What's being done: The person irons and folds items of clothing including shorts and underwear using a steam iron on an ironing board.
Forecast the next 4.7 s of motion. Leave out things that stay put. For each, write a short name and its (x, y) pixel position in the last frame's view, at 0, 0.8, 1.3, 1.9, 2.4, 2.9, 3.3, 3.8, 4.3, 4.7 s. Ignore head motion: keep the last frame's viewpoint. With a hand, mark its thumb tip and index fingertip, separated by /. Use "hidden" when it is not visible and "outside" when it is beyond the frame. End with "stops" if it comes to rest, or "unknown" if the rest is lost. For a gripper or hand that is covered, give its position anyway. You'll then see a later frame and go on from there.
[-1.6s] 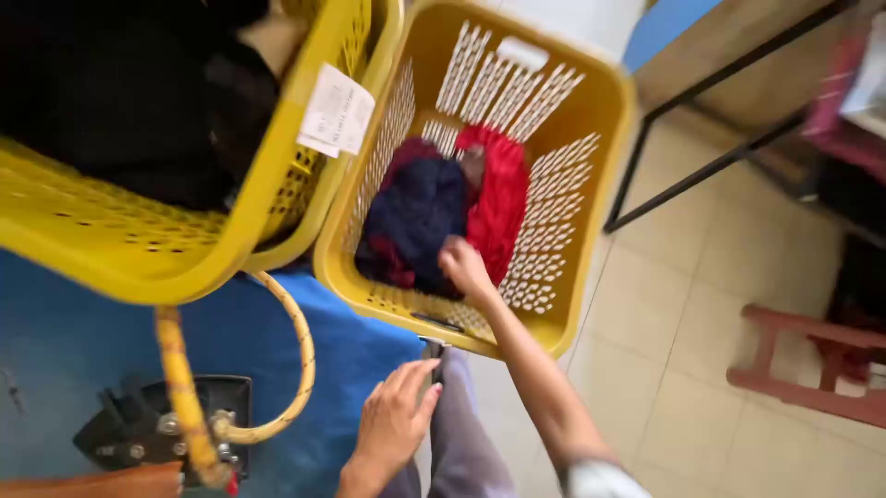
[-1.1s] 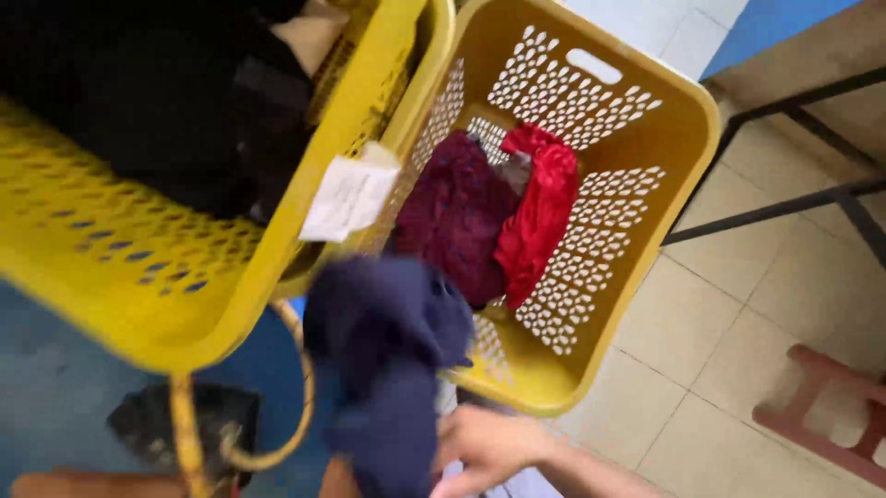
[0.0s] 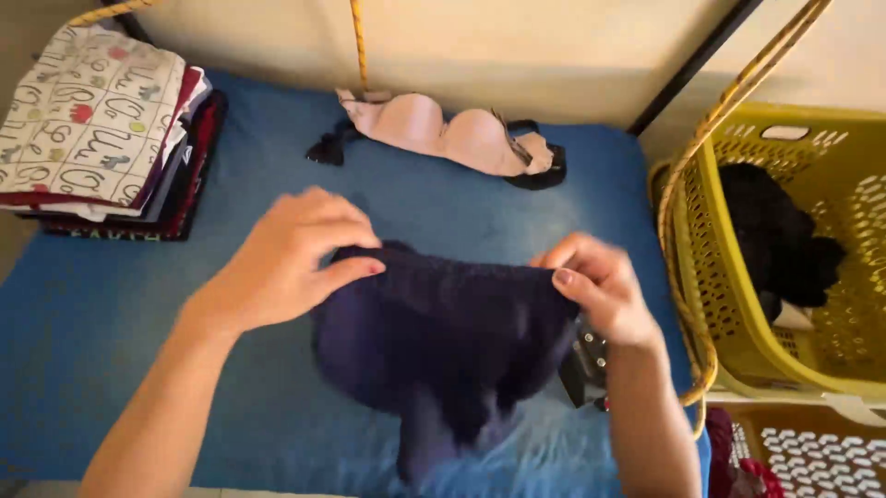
navy blue shorts: (443, 339) (400, 263) (452, 435) (402, 311) (458, 201) (360, 251) (366, 264) (367, 321) (377, 307) (371, 303)
steam iron with wooden handle: (587, 367) (587, 367) (587, 367) (587, 367) (587, 367) (587, 367) (587, 367) (587, 367) (587, 367) (570, 296)
left hand: (373, 266)/(371, 260) (227, 191)/(215, 184) (257, 346)/(245, 334) (149, 180)/(174, 180) (299, 103)/(281, 74) (230, 257)/(237, 234) (287, 380)/(275, 369) (331, 376)/(345, 358) (490, 268)/(487, 262) (351, 400)/(352, 384)
right hand: (555, 268)/(550, 268) (538, 249)/(553, 221) (731, 446)/(735, 403) (805, 423)/(823, 439) (669, 268)/(674, 260) (387, 395)/(385, 387) (501, 359)/(507, 359) (510, 434)/(512, 435) (538, 406)/(564, 395) (570, 295)/(592, 299)

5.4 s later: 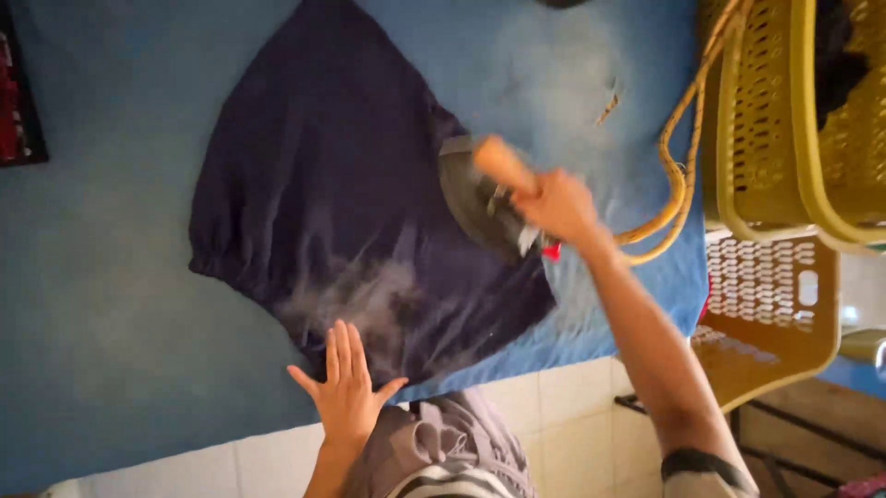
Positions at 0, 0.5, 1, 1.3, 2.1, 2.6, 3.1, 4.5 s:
navy blue shorts: (353, 214) (353, 214) (353, 214) (370, 210) (389, 279) (384, 282) (384, 282) (388, 265)
steam iron with wooden handle: (496, 198) (366, 363) (597, 234) (603, 226) (603, 226) (618, 137) (377, 227) (587, 190)
left hand: (405, 382)/(349, 327) outside (374, 394)/(363, 363) (389, 369)/(395, 351) (296, 313)/(264, 279) (208, 305)/(180, 295) (233, 311)/(225, 310) (322, 421)/(323, 408)
right hand: (516, 196)/(534, 206) (413, 394)/(413, 394) (613, 227)/(658, 194) (630, 215)/(669, 213) (478, 244)/(480, 207) (639, 128)/(663, 128) (412, 225)/(422, 219) (608, 181)/(639, 151)

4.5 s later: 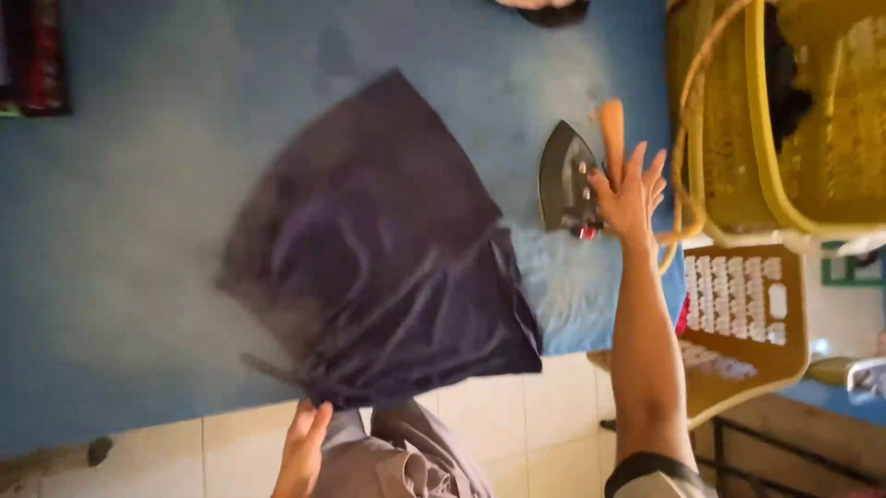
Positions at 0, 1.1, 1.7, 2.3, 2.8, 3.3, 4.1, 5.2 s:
navy blue shorts: (388, 256) (353, 215) (460, 196) (397, 171) (397, 171) (397, 171) (395, 229) (383, 214)
steam iron with wooden handle: (577, 180) (590, 162) (590, 162) (590, 162) (494, 143) (387, 209) (571, 200) (467, 169)
left hand: (317, 403)/(318, 393) (231, 274)/(206, 269) (341, 317)/(326, 303) (339, 286)/(307, 278) (462, 275)/(440, 221) (193, 360)/(186, 347) (352, 339)/(346, 333) (175, 301)/(144, 291)
right hand: (595, 176)/(622, 152) (395, 95)/(405, 59) (682, 77)/(658, 79) (566, 152)/(596, 130) (523, 151)/(519, 149) (416, 218)/(423, 218) (453, 339)/(436, 314) (494, 203)/(510, 208)

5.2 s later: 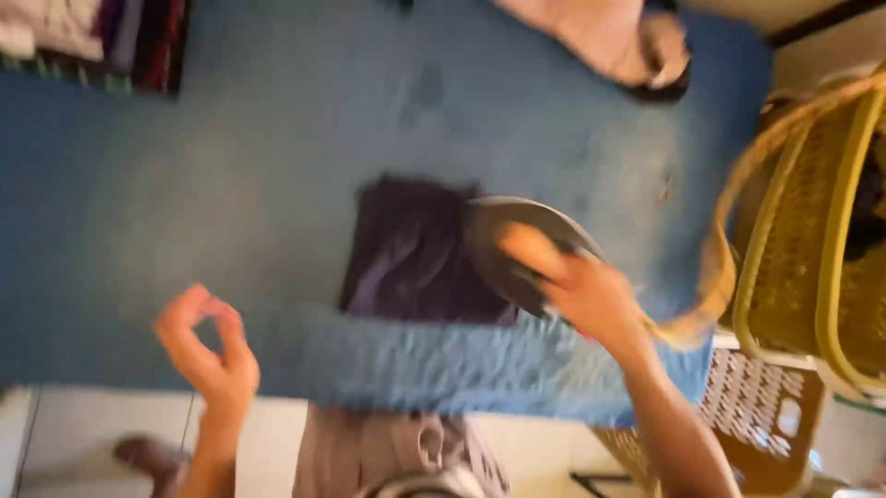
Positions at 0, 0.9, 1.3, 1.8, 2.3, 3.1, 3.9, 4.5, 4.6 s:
navy blue shorts: (422, 253) (422, 253) (449, 261) (506, 323) (448, 282) (448, 282) (460, 285) outside outside
steam iron with wooden handle: (533, 259) (624, 314) (661, 309) (661, 309) (661, 309) (511, 306) (618, 291) stops
left hand: (228, 318)/(203, 301) (401, 252)/(388, 223) (410, 256)/(409, 217) (429, 358)/(435, 332) (465, 369)/(473, 323) (284, 364)/(280, 340) (384, 288)/(362, 278) outside outside
right hand: (545, 286)/(559, 293) (582, 306)/(625, 288) (510, 283)/(517, 271) (632, 273)/(623, 256) (618, 282)/(626, 254) (525, 312)/(523, 306) (580, 313)/(610, 311) outside outside

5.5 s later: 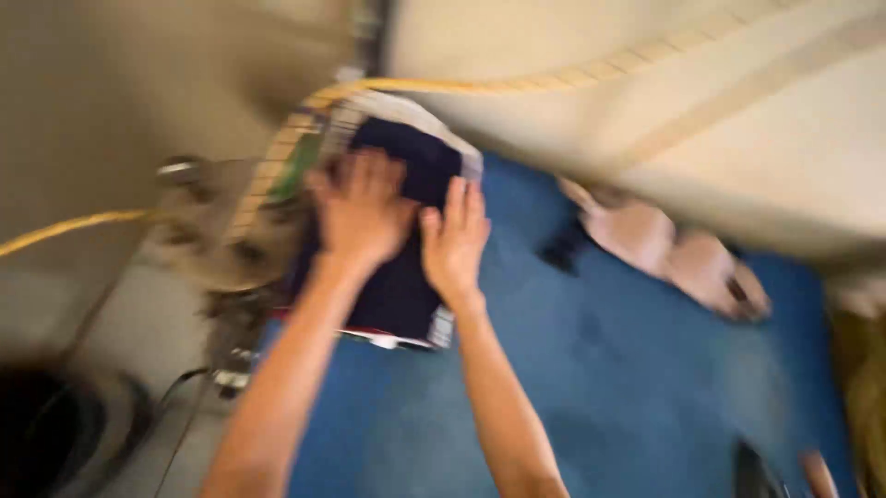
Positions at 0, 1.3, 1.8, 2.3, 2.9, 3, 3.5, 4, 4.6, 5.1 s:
navy blue shorts: (388, 235) hidden hidden hidden (439, 275) stops
steam iron with wooden handle: (768, 473) (768, 473) (768, 473) (768, 473) (823, 462) (861, 445) stops
left hand: (414, 203)/(400, 164) outside outside unknown
right hand: (433, 224)/(460, 190) outside outside outside (821, 445)/(843, 416) (854, 497)/(849, 463) outside outside outside outside

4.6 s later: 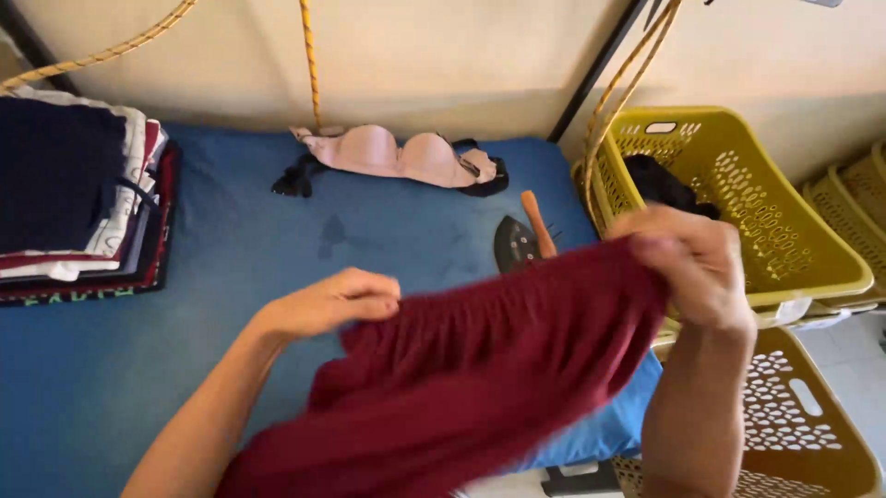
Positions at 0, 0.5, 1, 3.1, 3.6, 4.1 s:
maroon shorts: (464, 373) (475, 298) (402, 249) (319, 270) (318, 272) (340, 329)
left hand: (397, 304)/(368, 317) (258, 264)/(252, 268) (242, 167)/(197, 156) (115, 238)/(103, 247) (302, 408)/(306, 395) (376, 407)/(355, 370)
right hand: (644, 243)/(622, 242) (753, 210)/(750, 207) (638, 259)/(645, 246) (364, 376)/(359, 352) (470, 347)/(477, 348) (532, 268)/(554, 245)

